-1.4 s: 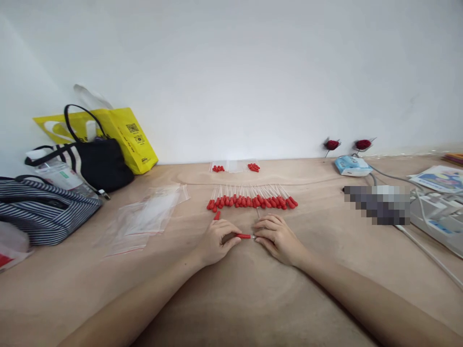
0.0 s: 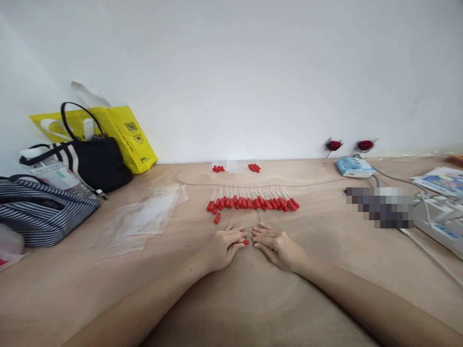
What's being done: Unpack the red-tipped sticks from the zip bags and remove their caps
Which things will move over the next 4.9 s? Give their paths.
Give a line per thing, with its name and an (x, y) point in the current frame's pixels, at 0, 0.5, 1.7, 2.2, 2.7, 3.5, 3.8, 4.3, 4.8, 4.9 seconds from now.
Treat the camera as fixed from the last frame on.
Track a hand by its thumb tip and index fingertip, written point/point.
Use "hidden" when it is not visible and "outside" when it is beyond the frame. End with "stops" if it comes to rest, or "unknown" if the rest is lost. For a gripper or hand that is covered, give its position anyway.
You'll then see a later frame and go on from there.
red rubber dropper cap: (245, 242) (242, 242) (220, 219) stops
red rubber dropper cap: hidden hidden (211, 208) (211, 208) (202, 206) (245, 238) (244, 241) (242, 241) (226, 221) (225, 218)
red rubber dropper cap: hidden hidden hidden (207, 205) (198, 200) (191, 203) stops
clear glass dropper tube: (253, 243) (255, 244) (262, 219) (262, 219) (262, 219) hidden hidden hidden hidden hidden
clear glass dropper tube: hidden hidden hidden hidden (208, 196) (251, 240) (252, 242) (252, 242) (272, 217) (272, 216)
left hand: (242, 244)/(250, 245) (240, 243)/(247, 245) (207, 204)/(203, 201) (206, 204)/(202, 200) (200, 205)/(201, 201) (243, 243)/(248, 237) (243, 243)/(248, 244) (239, 242)/(245, 246) (230, 221)/(229, 217) (231, 217)/(226, 215)
right hand: (257, 247)/(248, 246) (258, 246)/(247, 244) (266, 226)/(262, 223) (267, 225)/(264, 223) (267, 226)/(264, 220) (255, 242)/(246, 239) (257, 242)/(247, 242) (258, 243)/(248, 243) (281, 225)/(270, 214) (281, 224)/(270, 214)

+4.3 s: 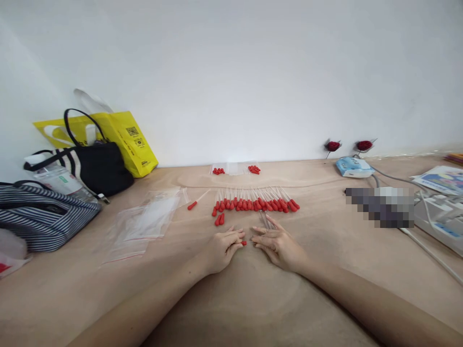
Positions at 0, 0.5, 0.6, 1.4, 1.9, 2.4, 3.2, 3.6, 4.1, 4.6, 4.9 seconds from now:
red rubber dropper cap: (244, 243) (227, 223) (226, 220) (232, 214) stops
red rubber dropper cap: (192, 205) (192, 205) (192, 205) (196, 206) (217, 227) (245, 237) (250, 242) (249, 243) (228, 231) (225, 218) (221, 218)
clear glass dropper tube: (254, 244) (273, 218) (272, 217) hidden hidden hidden hidden hidden hidden hidden hidden
clear glass dropper tube: (203, 196) (203, 196) (203, 196) (204, 197) (234, 219) (256, 236) (256, 242) (257, 243) (265, 221) (261, 228) hidden
left hand: (241, 244)/(246, 248) (231, 223)/(230, 219) (232, 219)/(227, 217) (199, 205)/(200, 200) (220, 224)/(222, 216) (247, 242)/(247, 236) (248, 244)/(251, 249) (245, 243)/(252, 242) (231, 232)/(235, 231) (230, 220)/(224, 217) (229, 215)/(223, 211)
right hand: (259, 244)/(249, 245) (282, 226)/(271, 216) (282, 225)/(271, 215) (268, 227)/(264, 222) (270, 230)/(267, 211) (261, 238)/(257, 236) (260, 243)/(260, 245) (263, 243)/(263, 246) (275, 228)/(265, 221) (266, 228)/(262, 227) (263, 230)/(261, 228)

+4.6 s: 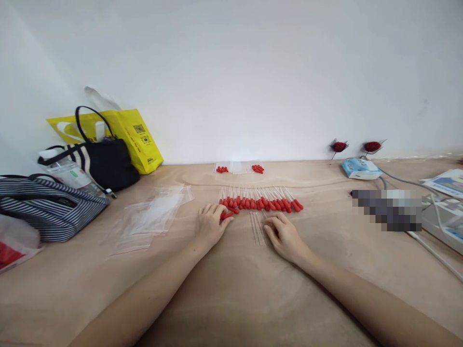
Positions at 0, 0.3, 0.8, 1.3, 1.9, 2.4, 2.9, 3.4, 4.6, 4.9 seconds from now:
red rubber dropper cap: hidden hidden (231, 205) (244, 229) (248, 237) (249, 240) (247, 239) (238, 223) (238, 218) (238, 218)
clear glass dropper tube: hidden hidden hidden (263, 228) (257, 237) (256, 241) (258, 240) (270, 221) (268, 227) hidden
left hand: (232, 218)/(227, 215) (232, 213)/(225, 209) (237, 205)/(237, 203) (235, 230)/(241, 227) (248, 240)/(254, 234) (246, 241)/(251, 244) (241, 239)/(246, 245) (232, 225)/(240, 217) (231, 199)/(227, 202) (218, 211)/(218, 213)
right hand: (269, 227)/(265, 226) (266, 229)/(263, 227) (268, 226)/(267, 226) (269, 231)/(270, 210) (262, 239)/(255, 234) (264, 243)/(254, 241) (267, 242)/(256, 240) (279, 227)/(267, 216) (273, 223)/(265, 218) (275, 224)/(272, 210)

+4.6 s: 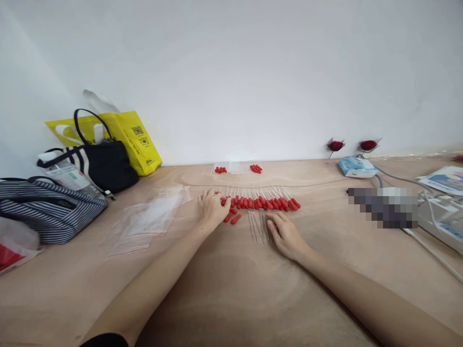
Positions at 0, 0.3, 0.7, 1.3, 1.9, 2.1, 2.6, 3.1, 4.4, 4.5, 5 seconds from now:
red rubber dropper cap: (221, 202) (221, 207) (245, 232) (249, 234) (250, 236) (250, 237) (250, 238) (246, 237) (243, 222) (238, 218) (241, 219)
clear glass dropper tube: hidden (232, 195) (257, 232) (256, 235) (257, 237) (257, 238) (257, 239) (261, 233) (264, 224) hidden hidden
left hand: (229, 199)/(225, 202) (216, 211)/(216, 213) (240, 235)/(242, 233) (248, 239)/(252, 235) (247, 240)/(251, 245) (247, 240)/(252, 245) (247, 242)/(258, 241) (242, 240)/(253, 234) (241, 226)/(236, 227) (236, 223)/(232, 226) (235, 220)/(231, 220)
right hand: (270, 222)/(263, 217) (272, 223)/(269, 209) (262, 239)/(256, 230) (259, 237)/(252, 232) (263, 241)/(255, 238) (262, 241)/(255, 239) (263, 242)/(255, 241) (269, 238)/(262, 234) (269, 227)/(263, 224) stops

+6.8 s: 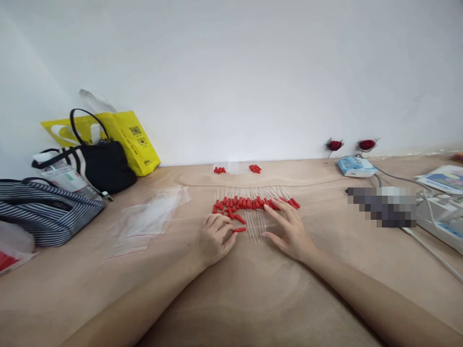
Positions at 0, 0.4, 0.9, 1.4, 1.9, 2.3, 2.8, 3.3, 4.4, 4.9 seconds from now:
red rubber dropper cap: (239, 229) (247, 233) (249, 235) (249, 239) (244, 235) (208, 207) (210, 212) hidden hidden hidden
red rubber dropper cap: hidden hidden hidden hidden hidden hidden hidden (219, 206) (239, 236) (244, 235)
clear glass dropper tube: (258, 227) (257, 232) (256, 235) (256, 239) (258, 233) (270, 217) (266, 222) hidden hidden hidden
left hand: (233, 231)/(233, 231) (241, 234)/(242, 234) (249, 237)/(251, 235) (246, 240)/(247, 244) (242, 236)/(245, 234) (209, 210)/(210, 204) (209, 210)/(207, 215) (222, 200)/(214, 206) (237, 237)/(235, 240) (246, 239)/(249, 228)
right hand: (266, 233)/(265, 209) (260, 237)/(254, 230) (258, 237)/(252, 232) (262, 240)/(255, 239) (265, 236)/(258, 231) (279, 226)/(271, 220) (273, 224)/(265, 218) (274, 222)/(269, 221) (263, 239)/(257, 221) (264, 235)/(250, 234)

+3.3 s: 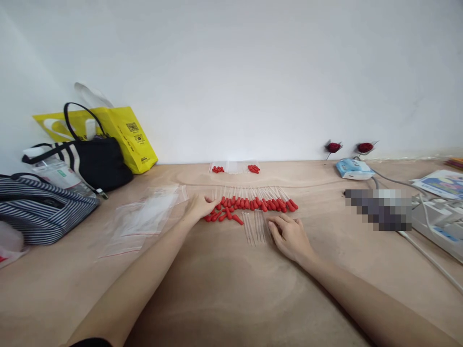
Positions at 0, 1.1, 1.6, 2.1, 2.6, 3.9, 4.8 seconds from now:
red rubber dropper cap: (217, 206) (236, 237) (242, 236) (244, 238) (232, 233) (195, 209) (199, 212)
clear glass dropper tube: hidden (252, 237) (251, 236) (251, 239) (259, 231) (267, 223) hidden
left hand: (220, 200)/(212, 206) (235, 238)/(232, 241) (244, 240)/(246, 229) (244, 241)/(247, 240) (228, 234)/(233, 233) (204, 207)/(202, 208) (223, 208)/(223, 210)
right hand: (272, 224)/(267, 222) (260, 241)/(254, 222) (262, 236)/(248, 235) (256, 240)/(249, 237) (268, 234)/(260, 229) (271, 223)/(266, 220) (271, 225)/(268, 211)

